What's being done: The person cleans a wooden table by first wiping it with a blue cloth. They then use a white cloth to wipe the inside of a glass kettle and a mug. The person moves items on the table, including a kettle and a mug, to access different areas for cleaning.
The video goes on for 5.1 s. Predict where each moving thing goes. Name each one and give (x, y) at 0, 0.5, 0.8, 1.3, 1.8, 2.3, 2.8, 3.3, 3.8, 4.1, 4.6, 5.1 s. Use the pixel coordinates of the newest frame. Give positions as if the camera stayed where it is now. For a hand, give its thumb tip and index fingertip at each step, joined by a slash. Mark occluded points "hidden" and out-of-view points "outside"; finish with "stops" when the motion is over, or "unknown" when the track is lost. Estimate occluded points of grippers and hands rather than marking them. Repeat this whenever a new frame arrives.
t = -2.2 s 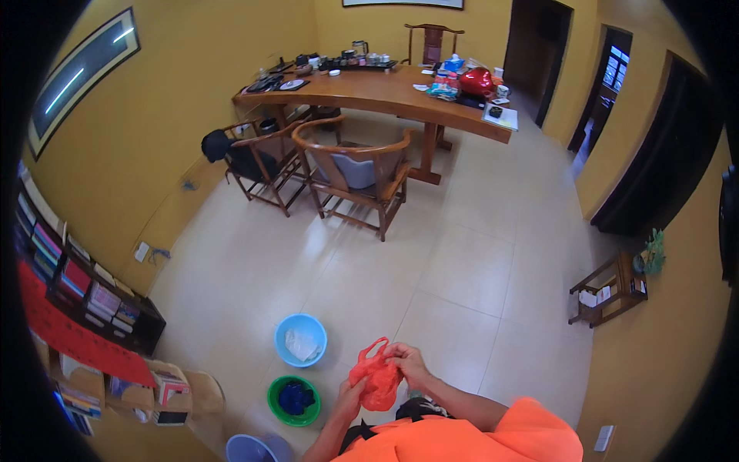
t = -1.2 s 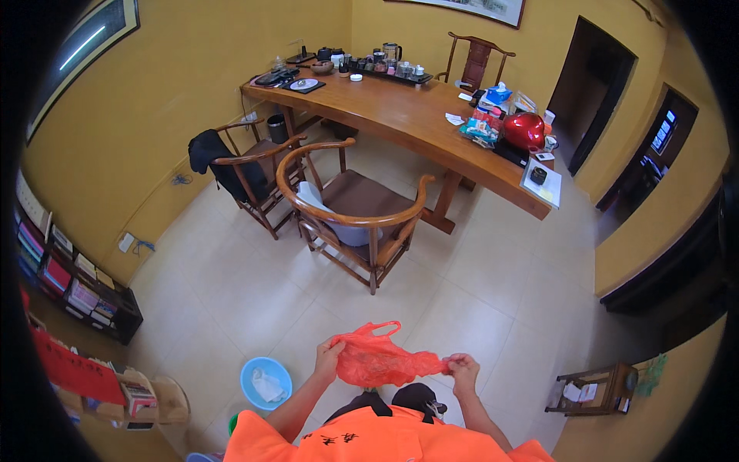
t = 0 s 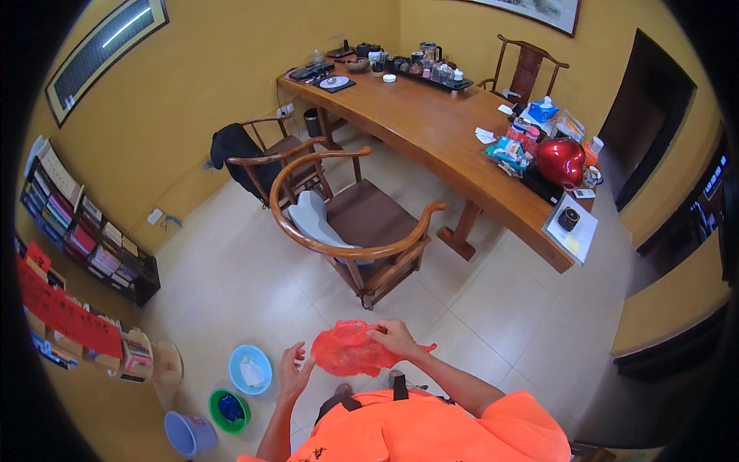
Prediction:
red plastic bag: (352, 349) (343, 362) (335, 356) (265, 333) (228, 323) (194, 264) (180, 227) (173, 187) (193, 143) (207, 132) (225, 120) (237, 110)
left hand: (311, 359)/(302, 344) (330, 362)/(332, 353) (299, 369)/(299, 364) (269, 343)/(245, 319) (226, 333)/(221, 327) (187, 269)/(173, 263) (177, 236)/(176, 231) (165, 188)/(167, 185) (181, 146)/(184, 144) (199, 135)/(202, 132) (219, 123)/(224, 119) (240, 112)/(242, 107)
right hand: (367, 333)/(371, 332) (359, 359)/(356, 361) (371, 328)/(365, 327) (272, 324)/(270, 329) (224, 317)/(225, 315) (207, 253)/(205, 251) (177, 218)/(176, 216) (187, 183)/(186, 178) (205, 141)/(207, 137) (216, 130)/(217, 126) (232, 118)/(235, 115) (238, 107)/(240, 105)

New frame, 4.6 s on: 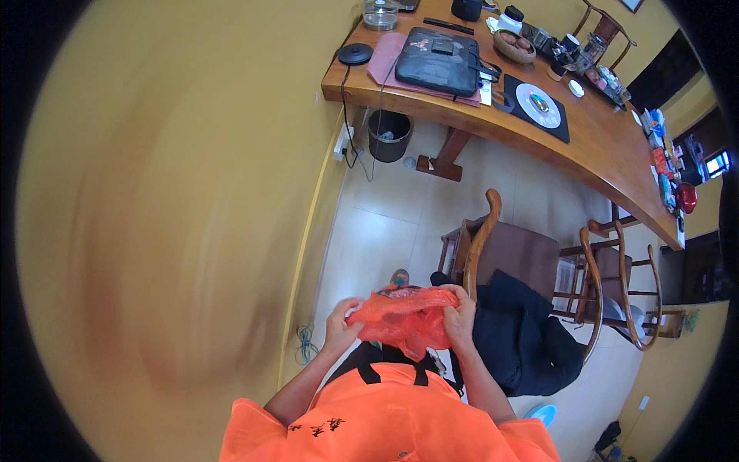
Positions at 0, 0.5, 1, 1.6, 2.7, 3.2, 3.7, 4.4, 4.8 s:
red plastic bag: (404, 318) (377, 254) (378, 220) (381, 242) (377, 233) (349, 206) (361, 221) (358, 210) (366, 206)
black trash bin: (389, 135) (389, 135) (389, 135) hidden (408, 209) (406, 202) stops
crumpled black and white trash: hidden hidden hidden hidden (401, 190) (401, 190) (400, 211) (407, 205) (422, 193)
left hand: (362, 323)/(359, 301) (367, 246)/(342, 222) (338, 228)/(342, 221) (355, 247)/(355, 246) (350, 225)/(349, 224) (332, 210)/(332, 211) (341, 224)/(341, 224) (339, 216)/(339, 215) (349, 210)/(348, 209)
right hand: (447, 305)/(441, 291) (395, 254)/(387, 241) (420, 204)/(419, 191) (399, 152)/(397, 156) (413, 229)/(416, 232) (406, 208)/(406, 208) (395, 219)/(395, 211) (411, 212)/(411, 206) (425, 203)/(430, 196)

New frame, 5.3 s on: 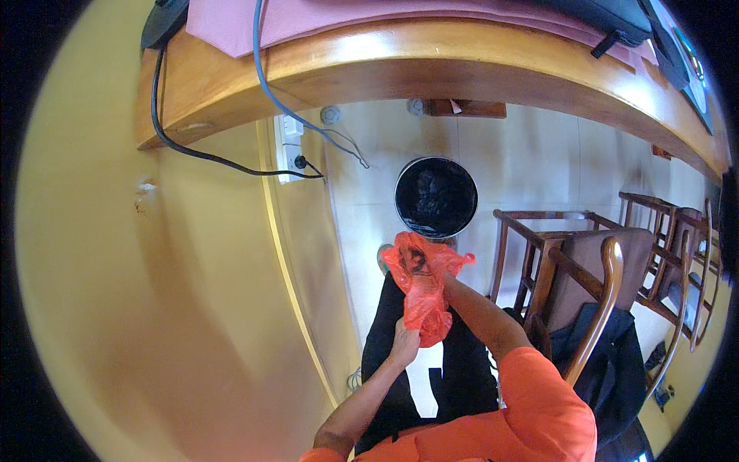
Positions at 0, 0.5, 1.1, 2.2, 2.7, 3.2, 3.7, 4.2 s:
red plastic bag: (423, 283) (378, 287) (357, 284) (379, 309) (351, 302) (353, 300) (356, 278) (364, 284)
black trash bin: (435, 198) (435, 198) (435, 198) (435, 198) (436, 198) (425, 143) hidden hidden
left hand: (417, 312)/(424, 304) (346, 310)/(360, 296) (329, 310)/(340, 297) (335, 332)/(353, 311) (309, 329)/(326, 305) (316, 326)/(331, 304) (321, 309)/(337, 291) (324, 315)/(346, 290)
right hand: (401, 267)/(398, 254) (439, 234)/(437, 233) (438, 199)/(437, 192) (428, 306)/(415, 300) (455, 221)/(459, 219) (454, 165)/(454, 159) (396, 89)/(396, 90) (394, 178)/(385, 180)

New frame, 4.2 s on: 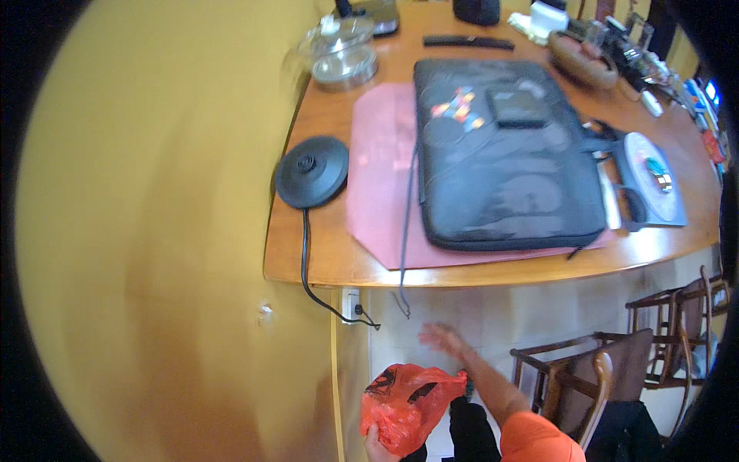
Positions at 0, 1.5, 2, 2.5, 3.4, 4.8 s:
red plastic bag: (406, 404) outside hidden hidden hidden hidden
left hand: (370, 425)/(390, 409) outside outside unknown
right hand: (432, 327)/(423, 328) outside unknown

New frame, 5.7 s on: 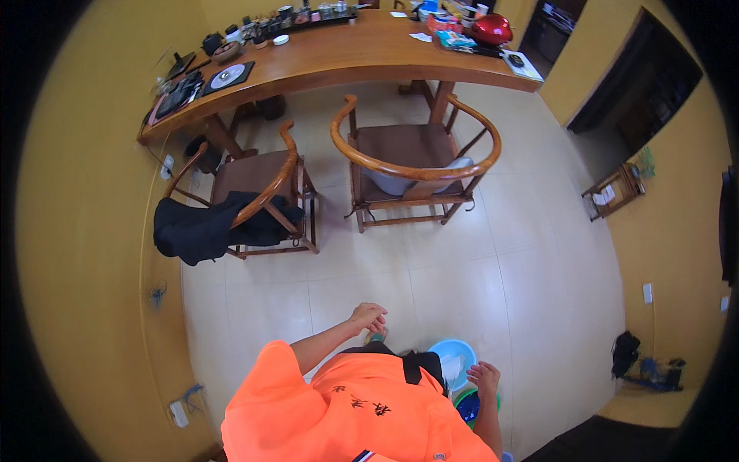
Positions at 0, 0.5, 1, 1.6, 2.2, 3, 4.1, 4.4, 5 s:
wooden armchair with grey cushion: (410, 159) (410, 159) (411, 156) (409, 161) (448, 168) (454, 161) (448, 164) stops
left hand: (382, 310)/(385, 314) (373, 246)/(376, 249) (356, 173)/(358, 180) (364, 178)/(360, 181) (439, 182)/(429, 185) (427, 178)/(436, 192) (425, 331)/(425, 336) (445, 344)/(444, 348) (461, 348)/(458, 353)
right hand: (482, 366)/(480, 363) (487, 273)/(483, 273) (511, 176)/(507, 182) (489, 158)/(491, 159) (531, 155)/(532, 157) (553, 216)/(551, 219) (413, 429)/(410, 427) (395, 434)/(392, 431) (401, 439)/(396, 436)

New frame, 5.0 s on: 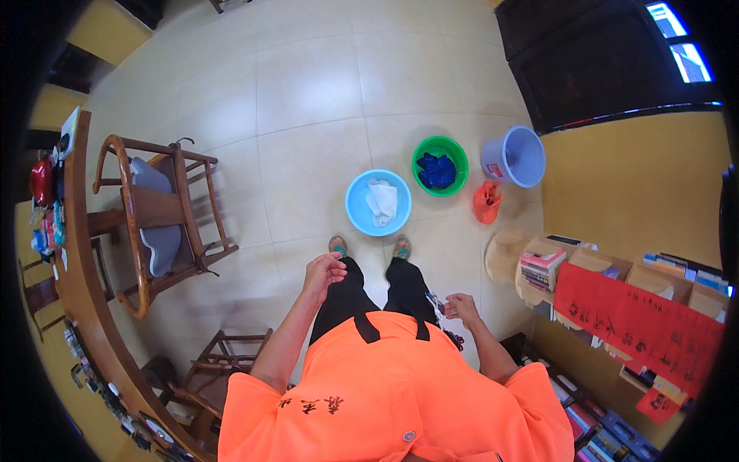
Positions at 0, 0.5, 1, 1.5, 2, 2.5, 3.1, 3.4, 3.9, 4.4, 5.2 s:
blue cloth: (436, 170) (436, 170) (436, 170) (433, 167) (447, 159) (458, 161) (459, 174) (453, 176) (448, 171) (447, 166) (461, 164)
left hand: (332, 257)/(339, 255) (368, 269)/(372, 266) (366, 258)/(368, 257) (386, 233)/(388, 231) (426, 181)/(429, 189) (438, 170)/(438, 167) (460, 176)/(460, 174) (452, 170)/(452, 172) (430, 156)/(436, 164) (448, 161)/(444, 157) (445, 145)/(453, 151)
right hand: (450, 297)/(446, 298) (472, 229)/(469, 232) (442, 227)/(441, 231) (442, 185)/(439, 176) (460, 182)/(459, 178) (474, 166)/(473, 161) (460, 173)/(446, 175) (452, 172)/(444, 172) (461, 171)/(447, 169) (444, 176)/(444, 172) (471, 170)/(454, 165)

